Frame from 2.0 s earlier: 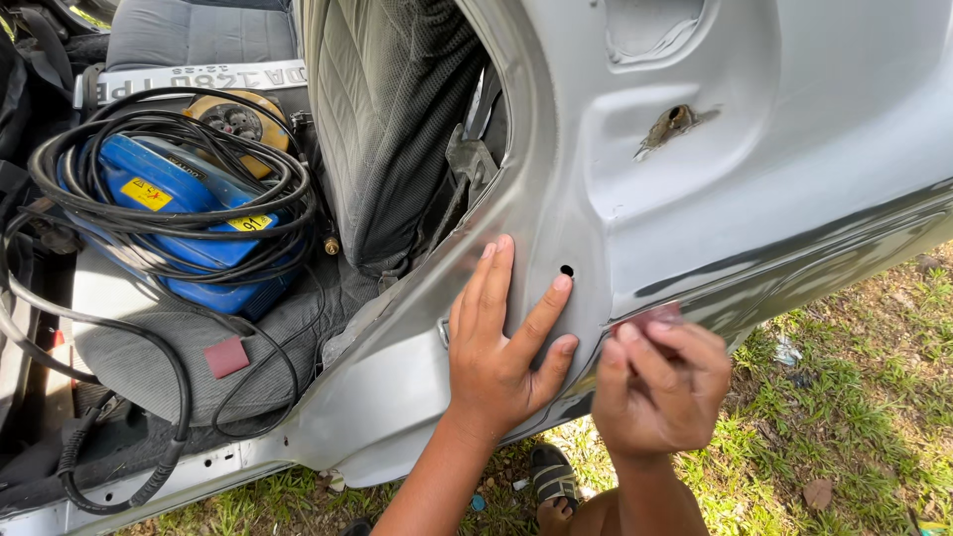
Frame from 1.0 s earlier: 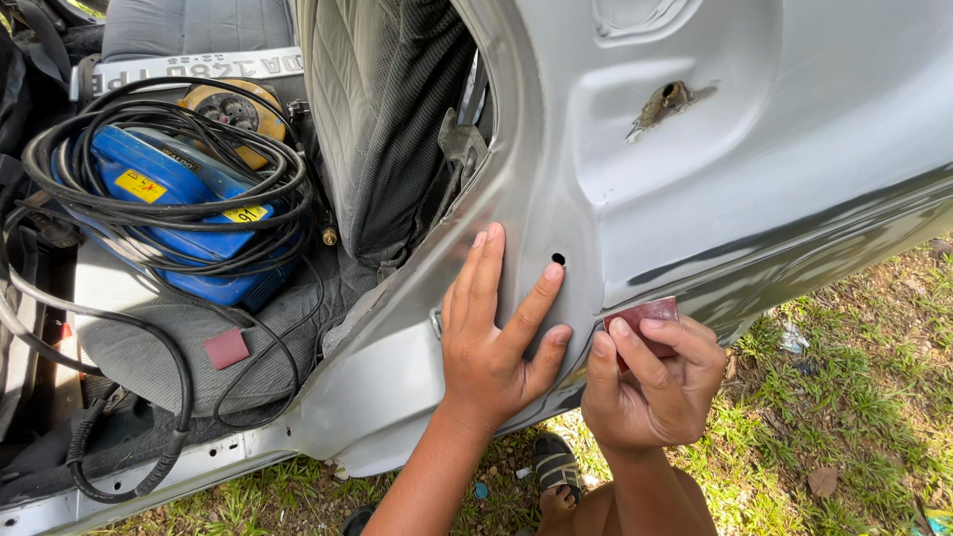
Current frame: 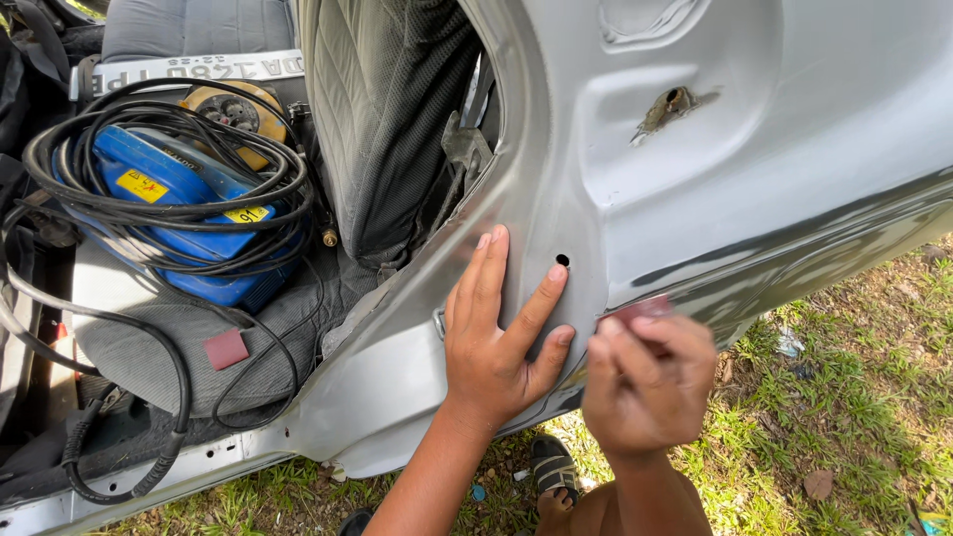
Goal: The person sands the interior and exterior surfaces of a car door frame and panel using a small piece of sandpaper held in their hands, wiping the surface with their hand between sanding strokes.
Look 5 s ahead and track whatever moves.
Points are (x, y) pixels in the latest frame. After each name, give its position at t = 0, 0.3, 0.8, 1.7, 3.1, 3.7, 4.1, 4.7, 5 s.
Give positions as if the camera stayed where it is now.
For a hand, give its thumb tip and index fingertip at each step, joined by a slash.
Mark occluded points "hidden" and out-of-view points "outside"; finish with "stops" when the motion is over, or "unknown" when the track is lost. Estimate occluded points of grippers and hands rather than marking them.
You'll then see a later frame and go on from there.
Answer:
small maroon sandpaper piece: (640, 316) (643, 314) (663, 306) (646, 316) (640, 316) (666, 305) (627, 319) (644, 316) (627, 321)
right hand: (601, 339)/(611, 332) (603, 333)/(615, 327) (638, 322)/(638, 316) (612, 329)/(615, 329) (614, 324)/(607, 337) (645, 312)/(640, 323) (598, 332)/(599, 340) (621, 324)/(613, 340) (592, 337)/(599, 331)

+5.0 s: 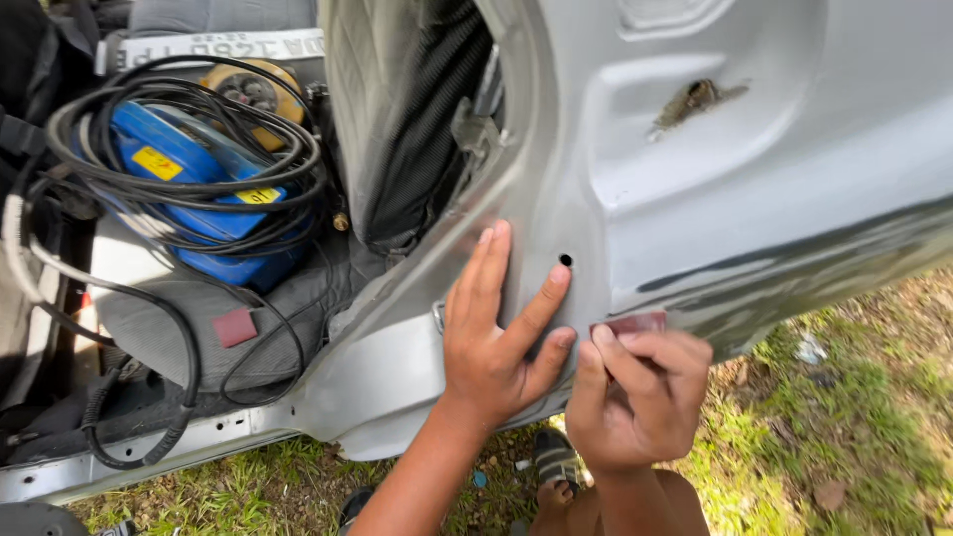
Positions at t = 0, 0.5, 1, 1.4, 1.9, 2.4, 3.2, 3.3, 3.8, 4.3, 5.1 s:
small maroon sandpaper piece: (631, 328) (643, 321) (678, 309) (637, 318) (669, 311) (660, 314) (823, 351) (792, 339) (731, 314) (685, 331) (604, 359)
left hand: (565, 331)/(564, 274) (565, 331)/(564, 274) (568, 327)/(567, 272) (555, 330)/(553, 275) (564, 331)/(566, 274) (562, 332)/(563, 276) (579, 351)/(563, 278) (608, 360)/(557, 274) (481, 291)/(446, 259) (580, 343)/(521, 271) (567, 370)/(558, 325)
right hand: (593, 342)/(600, 336) (612, 329)/(609, 343) (654, 322)/(650, 325) (612, 324)/(602, 341) (650, 319)/(638, 329) (641, 327)/(623, 340) (870, 381)/(832, 367) (819, 364)/(804, 359) (732, 340)/(733, 330) (657, 337)/(680, 336) (591, 348)/(604, 353)

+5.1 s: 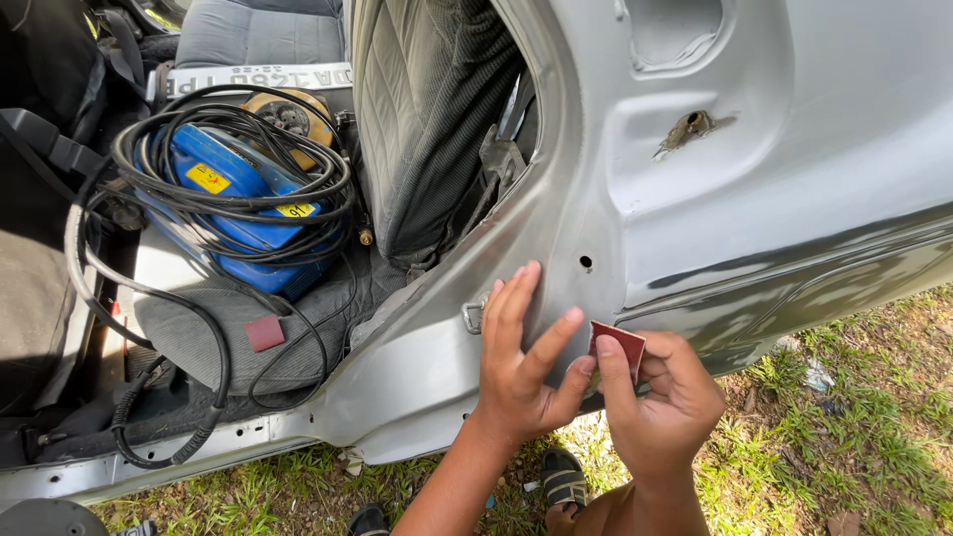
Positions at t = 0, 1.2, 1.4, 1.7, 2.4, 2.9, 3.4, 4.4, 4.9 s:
small maroon sandpaper piece: (618, 350) (622, 316) (620, 308) (612, 324) (618, 298) (626, 313) (658, 267) (628, 275) (638, 256)
left hand: (585, 357)/(578, 315) (564, 363)/(564, 311) (563, 363)/(563, 308) (562, 362)/(562, 308) (562, 390)/(558, 311) (568, 393)/(555, 311) (592, 398)/(559, 312) (600, 400)/(546, 308) (611, 399)/(543, 306)
right hand: (606, 340)/(618, 344) (613, 306)/(631, 343) (611, 296)/(642, 341) (598, 312)/(634, 361) (604, 276)/(632, 352) (595, 318)/(651, 356) (628, 280)/(707, 301) (592, 281)/(700, 296) (607, 247)/(690, 295)

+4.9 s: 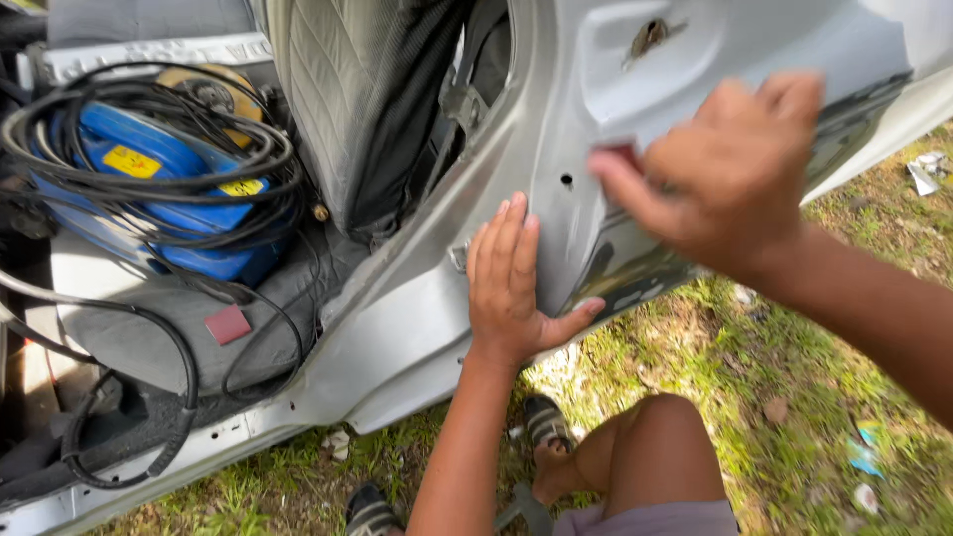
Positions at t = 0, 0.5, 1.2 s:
small maroon sandpaper piece: (616, 158) (602, 195) (571, 255)
right hand: (587, 154)/(666, 186) (574, 209)/(661, 216) (563, 251)/(615, 263)

